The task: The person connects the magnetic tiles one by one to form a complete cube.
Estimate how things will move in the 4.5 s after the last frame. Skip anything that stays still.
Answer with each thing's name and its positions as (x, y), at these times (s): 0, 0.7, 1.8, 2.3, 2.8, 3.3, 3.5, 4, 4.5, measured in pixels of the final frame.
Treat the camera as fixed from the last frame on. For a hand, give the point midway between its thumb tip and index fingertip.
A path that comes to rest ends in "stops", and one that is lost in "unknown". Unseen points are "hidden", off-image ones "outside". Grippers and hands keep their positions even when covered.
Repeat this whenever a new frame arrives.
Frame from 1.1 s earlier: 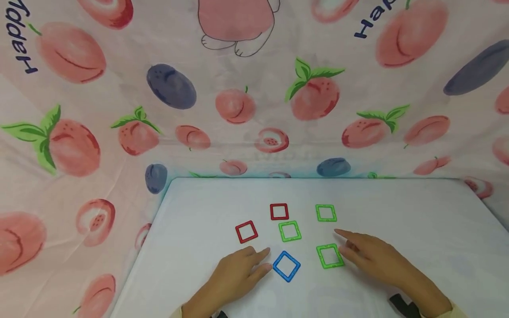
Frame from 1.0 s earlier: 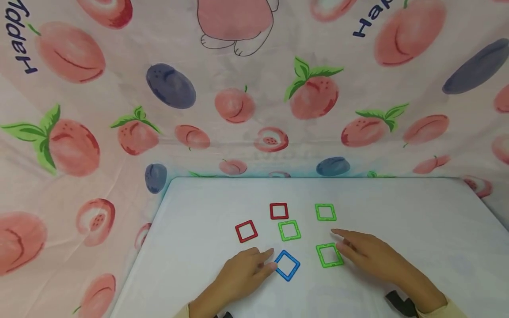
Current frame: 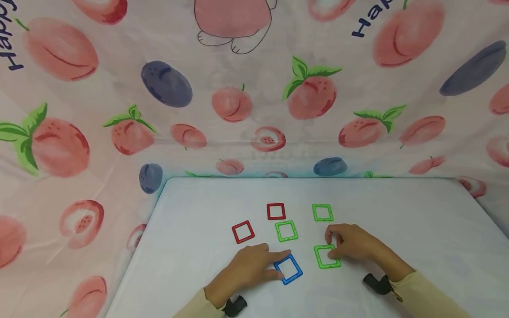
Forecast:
green square magnetic tile: (327, 256) (328, 255) (316, 256) (308, 256) (303, 255) (299, 257) (298, 257) stops
right hand: (328, 250) (332, 249) (318, 256) (310, 260) (305, 258) (301, 261) stops

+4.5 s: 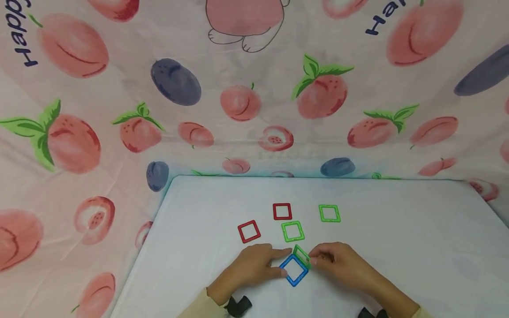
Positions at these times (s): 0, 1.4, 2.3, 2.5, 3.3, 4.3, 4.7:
green square magnetic tile: (301, 257) (292, 259) stops
green square magnetic tile: (293, 231) (293, 231) (292, 231) (293, 231) (302, 237) (311, 247) (305, 253)
right hand: (309, 261) (296, 253) (294, 236) (296, 239) (305, 246) (314, 254) (309, 259)

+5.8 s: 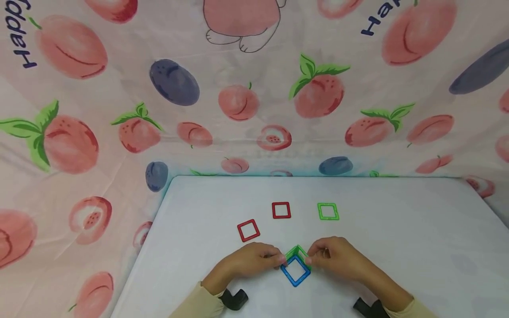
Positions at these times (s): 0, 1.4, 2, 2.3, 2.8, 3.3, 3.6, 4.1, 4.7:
green square magnetic tile: (290, 255) (281, 264) (285, 272) stops
green square magnetic tile: (304, 257) (292, 254) stops
green square magnetic tile: (328, 211) (328, 211) (328, 211) (328, 211) (327, 212) (329, 218) (331, 222) (329, 231) (316, 245)
right hand: (306, 259) (300, 252) (296, 251) (303, 239) (329, 219) (334, 227) (333, 233) (330, 243) (319, 253)

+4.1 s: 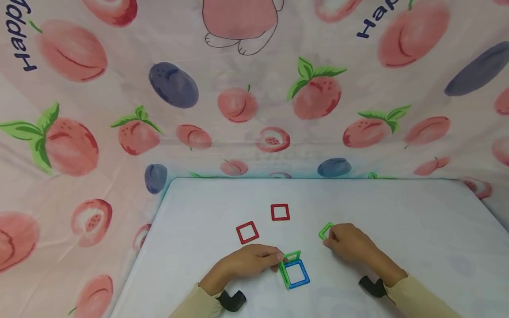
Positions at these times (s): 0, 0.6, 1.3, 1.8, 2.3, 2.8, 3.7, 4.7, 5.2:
green square magnetic tile: (284, 274) (284, 275) (284, 274) (284, 275) (290, 282) stops
green square magnetic tile: (291, 256) (291, 257) (293, 257) (292, 258) (289, 260) (287, 262) (281, 267) stops
green square magnetic tile: (328, 232) (315, 246) (310, 261) (308, 265) (304, 259) (300, 256) (290, 254) stops
red square magnetic tile: (280, 212) (280, 212) (280, 212) (280, 212) (280, 212) (280, 212) (280, 212) (282, 214) (312, 233)
right hand: (329, 244) (318, 255) (310, 260) (310, 265) (304, 260) (303, 260) (295, 254) (289, 227) (314, 245)

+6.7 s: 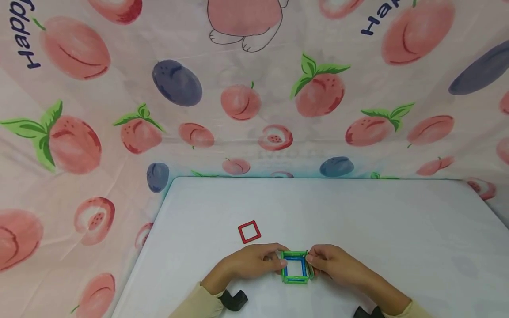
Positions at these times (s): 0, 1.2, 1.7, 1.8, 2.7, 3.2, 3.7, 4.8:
red square magnetic tile: (249, 231) (249, 231) (249, 231) (249, 231) (249, 231) (251, 229) (284, 220) (310, 239)
right hand: (308, 262) (308, 248) (304, 247) (303, 247) (286, 230) (266, 229) (290, 230) (312, 252)

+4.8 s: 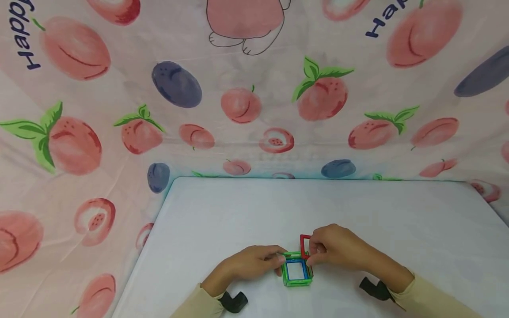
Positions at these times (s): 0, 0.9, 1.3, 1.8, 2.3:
red square magnetic tile: (310, 246) (296, 266) stops
left hand: (287, 256) (285, 256) (284, 258) (289, 269) (287, 273)
right hand: (312, 260) (296, 280) (311, 258) (306, 266) (306, 267)

